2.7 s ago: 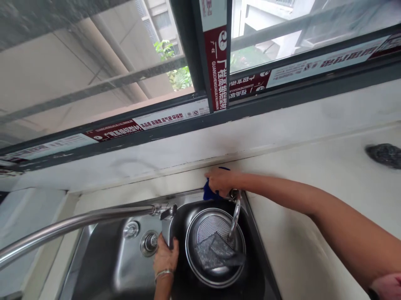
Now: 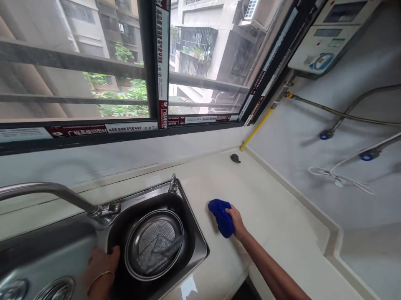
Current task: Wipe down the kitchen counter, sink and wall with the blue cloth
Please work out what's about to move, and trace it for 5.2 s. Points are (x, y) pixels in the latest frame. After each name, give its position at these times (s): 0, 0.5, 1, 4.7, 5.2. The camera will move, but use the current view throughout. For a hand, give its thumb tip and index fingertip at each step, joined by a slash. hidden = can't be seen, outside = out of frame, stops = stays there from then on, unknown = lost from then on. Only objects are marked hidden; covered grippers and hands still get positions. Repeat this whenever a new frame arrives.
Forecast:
blue cloth: hidden (218, 205) (287, 226) (312, 220) (279, 185)

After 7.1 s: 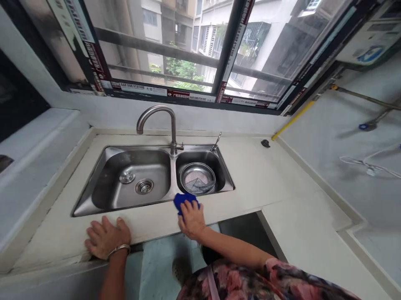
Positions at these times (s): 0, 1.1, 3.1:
blue cloth: (185, 202) (100, 226) outside
right hand: (179, 218)/(180, 204) (112, 238)/(100, 237) outside

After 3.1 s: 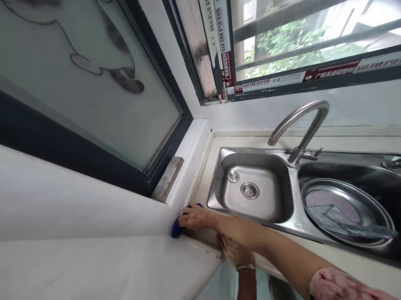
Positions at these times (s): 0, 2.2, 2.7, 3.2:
blue cloth: (180, 225) (209, 137) (216, 137) (205, 167)
right hand: (185, 225)/(182, 226) (211, 138)/(208, 139) (212, 141)/(212, 140) (204, 175)/(205, 174)

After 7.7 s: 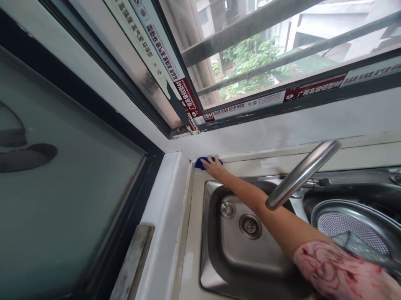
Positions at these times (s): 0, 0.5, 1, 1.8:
blue cloth: (203, 163) (229, 163) (261, 162) (199, 227)

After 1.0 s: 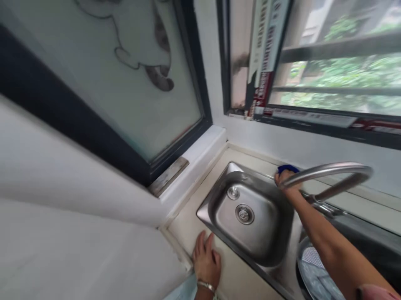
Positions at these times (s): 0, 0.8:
blue cloth: (288, 170) (211, 183)
left hand: (208, 251)/(211, 234) (216, 259)/(215, 239)
right hand: (277, 175)/(281, 176) (209, 194)/(210, 188)

